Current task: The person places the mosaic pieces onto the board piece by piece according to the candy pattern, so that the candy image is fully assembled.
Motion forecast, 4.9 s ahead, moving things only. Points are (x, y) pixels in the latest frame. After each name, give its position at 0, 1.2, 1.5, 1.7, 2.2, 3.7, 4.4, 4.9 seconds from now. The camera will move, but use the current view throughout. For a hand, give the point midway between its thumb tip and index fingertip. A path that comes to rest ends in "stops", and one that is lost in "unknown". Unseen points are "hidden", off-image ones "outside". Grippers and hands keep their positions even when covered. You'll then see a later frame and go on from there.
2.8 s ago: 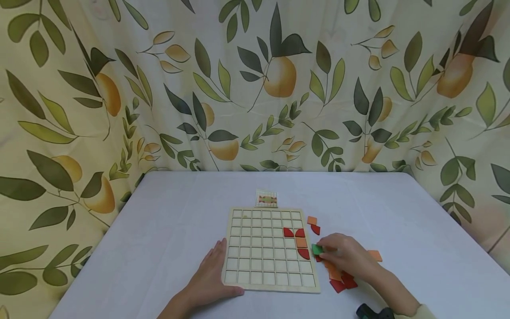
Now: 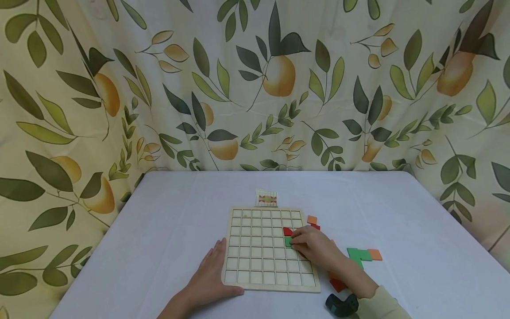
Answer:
red quarter-circle tile: (319, 257) (319, 257) (319, 257) (319, 257) (319, 256) (311, 252) (300, 253) (296, 253)
right hand: (300, 246) (321, 250) (324, 253) (324, 254) (324, 256) (316, 251) (303, 253) (299, 253)

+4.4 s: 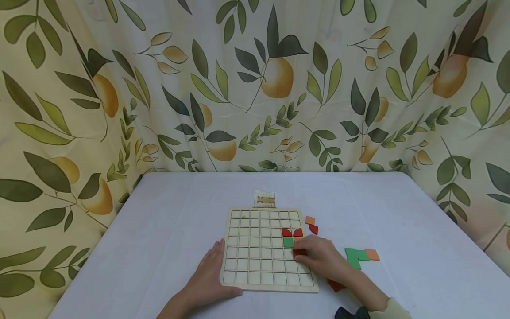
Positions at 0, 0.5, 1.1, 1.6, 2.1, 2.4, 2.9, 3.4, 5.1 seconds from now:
right hand: (301, 253) (297, 253) (299, 252) (297, 253) (296, 253) (298, 250) (311, 234) (319, 223) (316, 218)

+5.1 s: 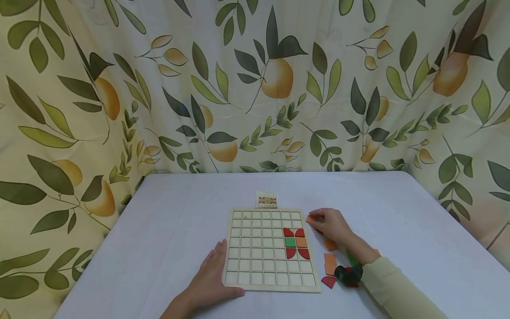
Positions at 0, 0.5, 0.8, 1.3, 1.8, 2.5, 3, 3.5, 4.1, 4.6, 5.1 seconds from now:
orange square tile: (311, 220) (304, 217) (292, 221) (281, 228) (279, 231) stops
right hand: (317, 218) (309, 217) (298, 219) (287, 228) (283, 231) (284, 231) (283, 232) (283, 232) (293, 232) (313, 236) (331, 238)

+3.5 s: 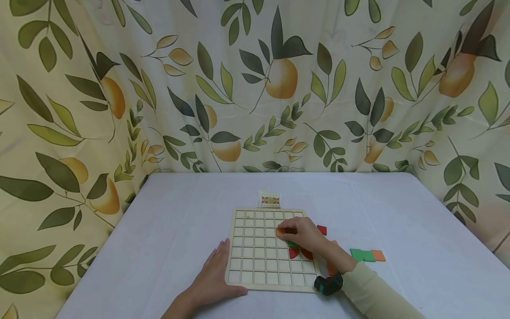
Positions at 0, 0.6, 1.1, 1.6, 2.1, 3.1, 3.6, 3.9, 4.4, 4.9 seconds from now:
green square tile: (367, 255) (367, 255) (367, 255) (367, 255) (367, 255) (367, 255) (367, 255) (367, 254) (355, 249) (334, 245)
right hand: (286, 232) (296, 232) (316, 237) (335, 239) (354, 243) (373, 256) (373, 256) (373, 254) (361, 247) (339, 244)

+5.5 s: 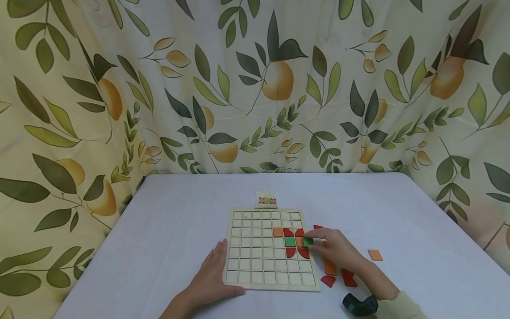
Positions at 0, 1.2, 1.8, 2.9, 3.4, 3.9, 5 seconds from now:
green square tile: (308, 242) (287, 243) (280, 242) stops
right hand: (314, 242) (293, 243) (286, 242) (285, 241) (286, 242) (286, 242) (311, 240)

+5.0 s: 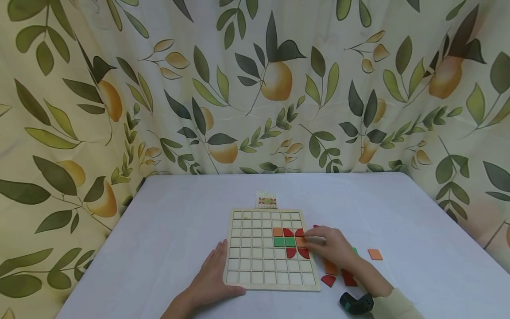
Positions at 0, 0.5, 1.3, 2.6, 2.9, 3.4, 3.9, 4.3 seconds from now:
orange square tile: hidden hidden (329, 244) (326, 244) (319, 243) (311, 243) (302, 243) (297, 245)
right hand: (311, 240) (323, 241) (336, 243) (334, 243) (327, 243) (319, 242) (310, 244) (304, 244)

